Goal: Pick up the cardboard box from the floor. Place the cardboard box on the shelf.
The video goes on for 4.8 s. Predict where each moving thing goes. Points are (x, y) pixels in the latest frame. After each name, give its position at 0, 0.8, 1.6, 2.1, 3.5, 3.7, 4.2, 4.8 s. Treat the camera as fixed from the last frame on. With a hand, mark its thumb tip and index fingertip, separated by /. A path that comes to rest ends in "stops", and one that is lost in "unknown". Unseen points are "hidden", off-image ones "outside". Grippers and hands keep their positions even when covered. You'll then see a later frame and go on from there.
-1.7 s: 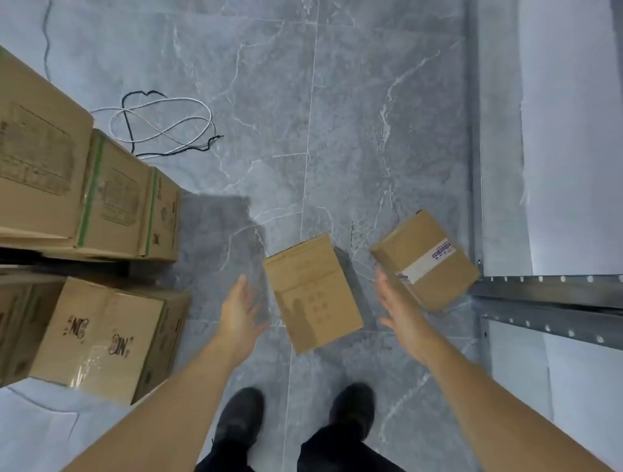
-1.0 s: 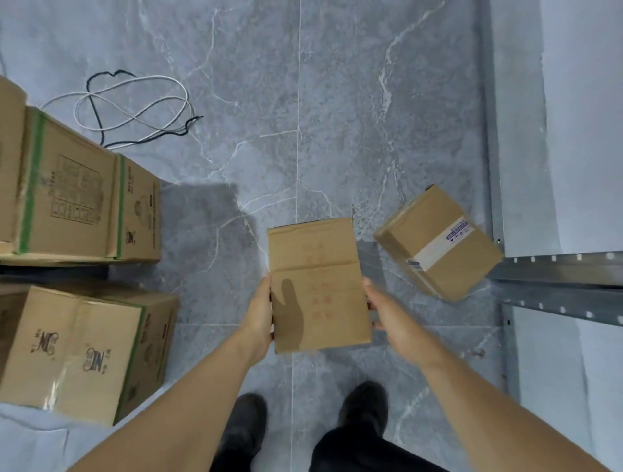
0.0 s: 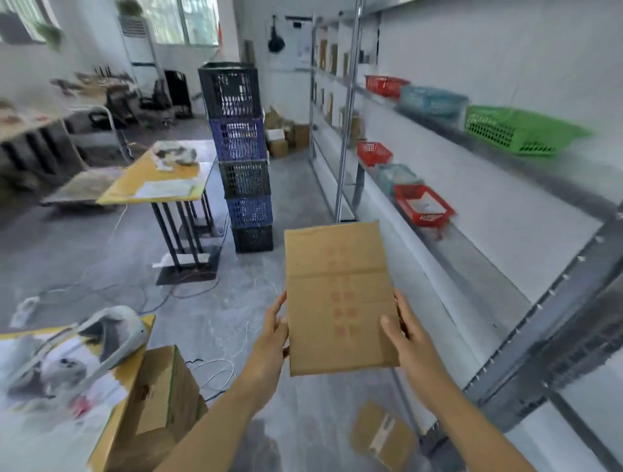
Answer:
cardboard box marked 7786: (340, 298) (370, 301) (377, 311) (386, 325) (432, 298) (464, 303) (617, 334) hidden
left hand: (284, 312)/(290, 294) (332, 322)/(318, 287) (344, 352)/(330, 305) (337, 346)/(307, 276) (376, 267)/(376, 231) (400, 264)/(399, 241) (517, 298)/(545, 278) outside
right hand: (381, 311)/(390, 283) (416, 319)/(401, 283) (447, 315)/(426, 295) (463, 295)/(457, 288) (484, 316)/(481, 291) (521, 314)/(519, 294) outside unknown

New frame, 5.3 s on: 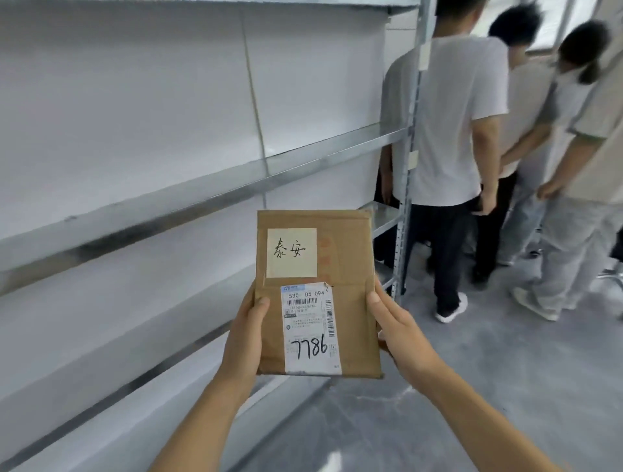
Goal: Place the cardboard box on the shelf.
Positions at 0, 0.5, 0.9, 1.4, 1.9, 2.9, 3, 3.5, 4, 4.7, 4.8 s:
cardboard box marked 7786: (317, 293) (475, 248) (460, 219) (415, 197) (398, 190) (380, 184) (380, 185) (382, 185) (388, 175) hidden hidden
left hand: (263, 298)/(278, 283) (423, 245)/(426, 240) (421, 218)/(427, 218) (390, 200)/(390, 204) (375, 194)/(373, 193) (356, 195)/(356, 196) (354, 194)/(353, 198) (358, 192)/(355, 195) (330, 200)/(333, 208) (199, 390)/(204, 372) (174, 467)/(180, 436)
right hand: (370, 287)/(365, 263) (521, 252)/(518, 232) (499, 223)/(498, 209) (443, 202)/(444, 198) (416, 181)/(422, 173) (393, 190)/(394, 195) (393, 190)/(393, 196) (395, 192)/(394, 197) (387, 170)/(379, 172) (264, 251)/(248, 276) (243, 275)/(228, 305)

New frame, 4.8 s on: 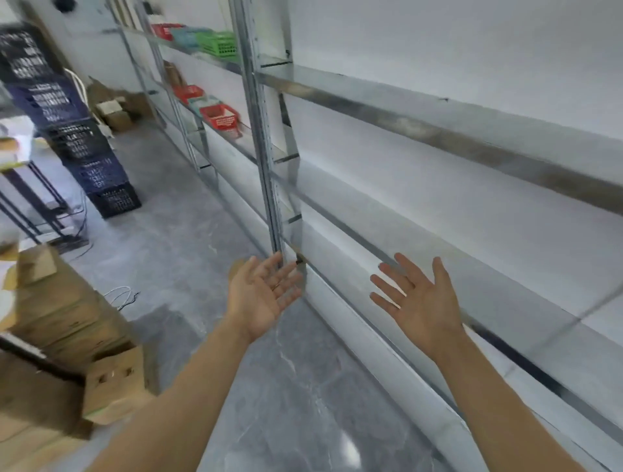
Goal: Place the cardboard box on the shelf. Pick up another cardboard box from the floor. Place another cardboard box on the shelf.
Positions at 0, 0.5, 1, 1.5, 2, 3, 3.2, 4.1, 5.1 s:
cardboard box with white and purple tape strip: (237, 270) (237, 270) (237, 270) (237, 270) (237, 270) (237, 270) (243, 269) (192, 184) (167, 122)
left hand: (258, 260)/(282, 260) (165, 253)/(186, 252) (184, 211)/(199, 214) (176, 202)/(188, 205) (182, 212)/(191, 214) (230, 265)/(232, 277) (232, 269)/(238, 280) (176, 199)/(175, 189) (160, 126)/(147, 118)
right hand: (433, 255)/(394, 256) (301, 212)/(281, 220) (280, 173)/(265, 182) (253, 165)/(242, 174) (240, 192)/(240, 202) (250, 249)/(255, 256) (249, 254)/(254, 260) (204, 180)/(204, 173) (172, 123)/(188, 118)

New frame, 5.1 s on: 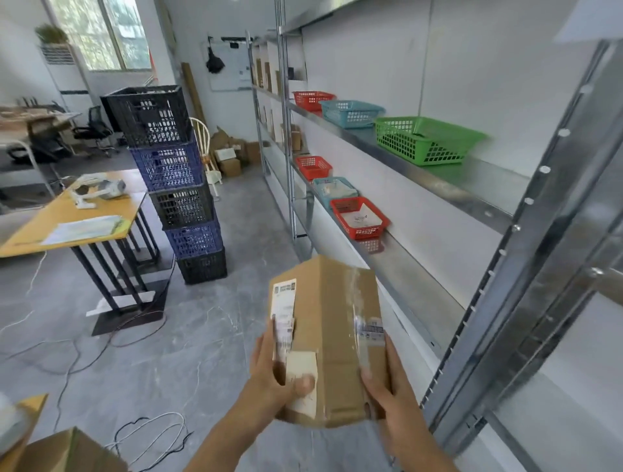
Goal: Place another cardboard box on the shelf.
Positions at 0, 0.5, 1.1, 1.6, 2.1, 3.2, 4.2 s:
cardboard box with white and purple tape strip: (326, 341) (329, 370) (354, 346) (384, 356) (327, 351) hidden hidden
left hand: (316, 368)/(284, 313) (313, 412)/(291, 358) (324, 364)/(302, 352) (330, 338)/(326, 325) (309, 347)/(287, 325) unknown
right hand: (351, 379)/(371, 327) (380, 363)/(373, 346) (423, 337)/(421, 308) (443, 341)/(453, 300) (362, 388)/(369, 341) unknown

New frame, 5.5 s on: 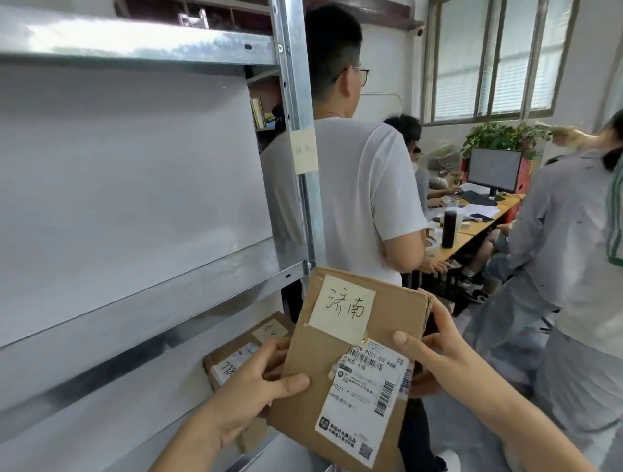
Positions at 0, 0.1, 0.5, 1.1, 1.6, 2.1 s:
cardboard box with white and purple tape strip: (349, 368) (355, 351) (338, 295) (244, 247) (212, 256) (238, 245)
left hand: (314, 383)/(304, 344) (318, 361)/(309, 324) (279, 294)/(283, 271) (153, 268)/(167, 216) (145, 254)/(149, 231) (183, 243)/(185, 232)
right hand: (395, 332)/(419, 281) (401, 312)/(416, 277) (392, 269)/(389, 252) (316, 235)/(310, 228) (240, 225)/(262, 212) (261, 227)/(275, 216)

